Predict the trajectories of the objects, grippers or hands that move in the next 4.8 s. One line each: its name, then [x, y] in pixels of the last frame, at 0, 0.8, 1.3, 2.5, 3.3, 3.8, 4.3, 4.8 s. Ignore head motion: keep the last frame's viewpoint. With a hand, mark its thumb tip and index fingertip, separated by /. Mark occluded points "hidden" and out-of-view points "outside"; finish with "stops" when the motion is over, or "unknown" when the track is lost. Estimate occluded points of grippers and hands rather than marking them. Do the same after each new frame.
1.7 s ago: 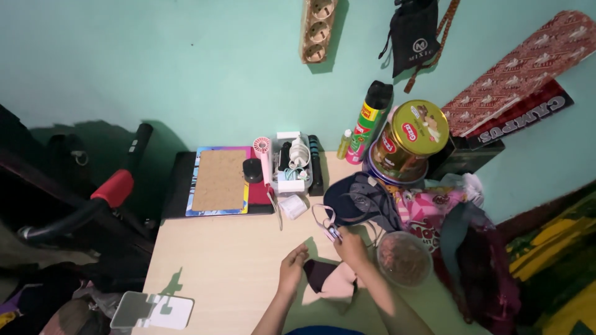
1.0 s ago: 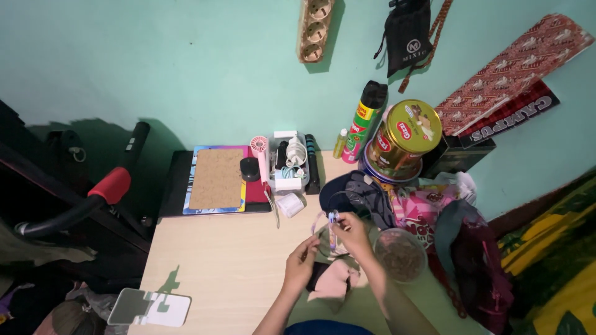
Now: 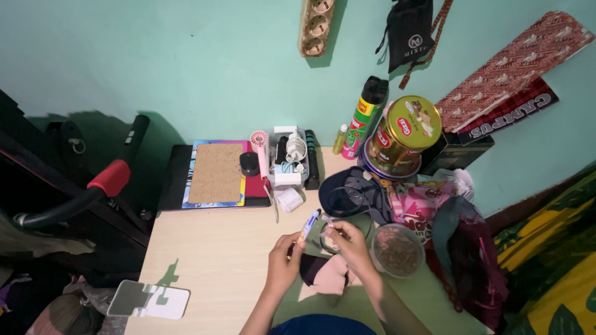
multicolor pen with lilac lanyard: [307, 229] [305, 228] [297, 224] [316, 257] [316, 256] [302, 250] [292, 241] [290, 242]
left hand: [302, 243]/[304, 233] [299, 241]/[305, 235] [295, 240]/[293, 231] [299, 262]/[306, 252] [298, 265]/[307, 253] [291, 261]/[294, 250] [283, 257]/[284, 243] [284, 260]/[281, 250]
right hand: [328, 229]/[326, 231] [316, 228]/[321, 206] [311, 244]/[305, 233] [323, 240]/[317, 236] [331, 257]/[314, 249] [314, 255]/[309, 252] [314, 259]/[308, 261] [318, 259]/[309, 256]

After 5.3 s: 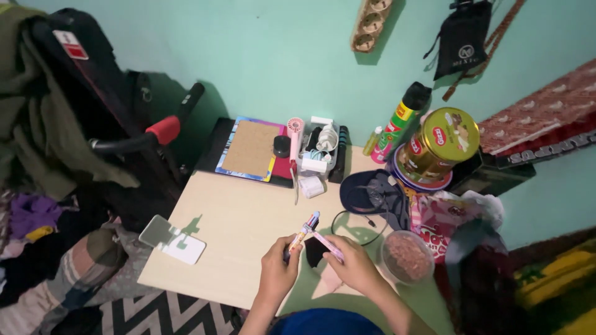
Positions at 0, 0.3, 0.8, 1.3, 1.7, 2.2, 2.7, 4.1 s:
multicolor pen with lilac lanyard: [305, 230] [300, 242] [294, 257] [308, 266] [317, 275] [320, 282] [317, 280] [299, 250]
left hand: [298, 247]/[297, 239] [294, 260]/[291, 251] [292, 273]/[286, 271] [306, 275]/[303, 270] [312, 284]/[310, 279] [309, 294]/[309, 288] [307, 294]/[308, 286] [294, 267]/[295, 260]
right hand: [326, 254]/[325, 236] [326, 259]/[318, 248] [323, 273]/[305, 263] [322, 257]/[315, 255] [321, 256]/[316, 262] [315, 255]/[311, 261] [314, 254]/[308, 259] [312, 259]/[317, 262]

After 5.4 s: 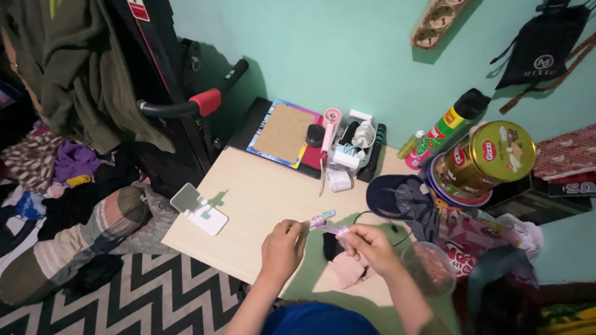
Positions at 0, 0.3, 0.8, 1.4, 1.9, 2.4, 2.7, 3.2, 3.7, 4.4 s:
multicolor pen with lilac lanyard: [316, 222] [319, 230] [325, 240] [322, 253] [323, 251] [326, 248] [324, 243] [324, 226] [319, 217] [320, 214]
left hand: [305, 234]/[306, 229] [309, 236]/[305, 232] [314, 241]/[313, 239] [309, 251]/[311, 248] [304, 249]/[327, 244] [306, 245]/[325, 242] [309, 246]/[326, 235] [310, 233]/[322, 216] [309, 226]/[317, 207] [310, 224]/[318, 206]
right hand: [346, 237]/[341, 242] [355, 226]/[347, 223] [356, 202]/[346, 195] [352, 186]/[348, 180] [348, 177]/[341, 175] [330, 192]/[325, 195] [332, 211]/[326, 208] [332, 234]/[332, 221] [326, 226]/[332, 230] [330, 228]/[328, 230]

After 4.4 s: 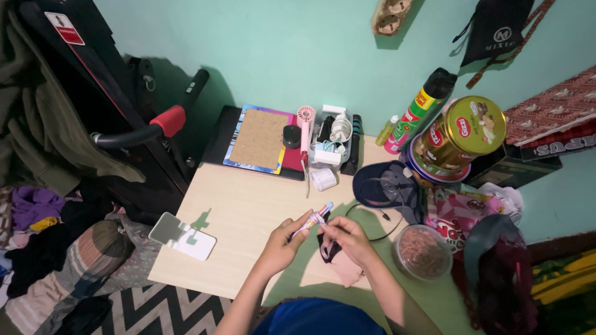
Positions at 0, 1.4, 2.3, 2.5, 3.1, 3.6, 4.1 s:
right hand: [326, 229]/[325, 232] [326, 227]/[325, 229] [317, 228]/[315, 231] [320, 225]/[316, 229] [320, 231]/[321, 229] [325, 226]/[320, 212] [323, 229]/[320, 216]

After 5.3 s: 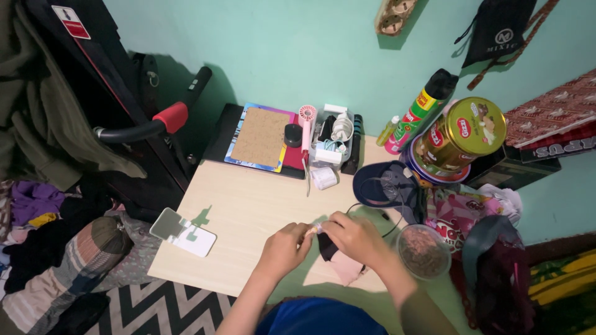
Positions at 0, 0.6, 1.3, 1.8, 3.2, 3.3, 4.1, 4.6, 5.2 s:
multicolor pen with lilac lanyard: [316, 229] [324, 243] [327, 248] [324, 239] [301, 215] [301, 215] [301, 215] [303, 212] [300, 210]
left hand: [311, 236]/[312, 231] [313, 249]/[318, 240] [314, 254]/[320, 245] [311, 246]/[312, 240] [294, 227]/[293, 221] [293, 226]/[293, 220] [294, 226]/[292, 219] [295, 225]/[293, 216] [292, 222]/[291, 214]
right hand: [327, 229]/[324, 226] [331, 225]/[326, 222] [324, 223]/[318, 224] [329, 249]/[322, 240] [331, 246]/[327, 251] [332, 248]/[329, 252] [343, 250]/[338, 248] [347, 246]/[340, 242] [350, 259]/[351, 250]

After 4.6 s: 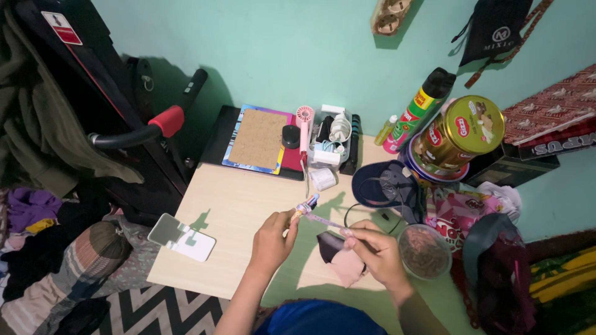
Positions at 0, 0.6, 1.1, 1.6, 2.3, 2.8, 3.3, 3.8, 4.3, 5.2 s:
multicolor pen with lilac lanyard: [304, 208] [300, 207] [302, 207] [306, 205] [328, 230] [339, 248] [341, 251] [335, 238] [318, 217] [316, 216]
left hand: [296, 222]/[294, 213] [293, 219]/[291, 211] [295, 219]/[294, 210] [299, 220]/[296, 210] [320, 237]/[319, 230] [327, 251]/[329, 244] [328, 254]/[333, 246] [324, 246]/[325, 237] [310, 229]/[309, 221] [308, 227]/[307, 219]
right hand: [348, 242]/[341, 237] [352, 254]/[352, 245] [354, 260]/[345, 255] [353, 271]/[349, 268] [353, 238]/[348, 240] [352, 201]/[350, 196] [348, 195]/[344, 191] [338, 207]/[332, 207] [337, 231]/[332, 230] [332, 239]/[329, 239]

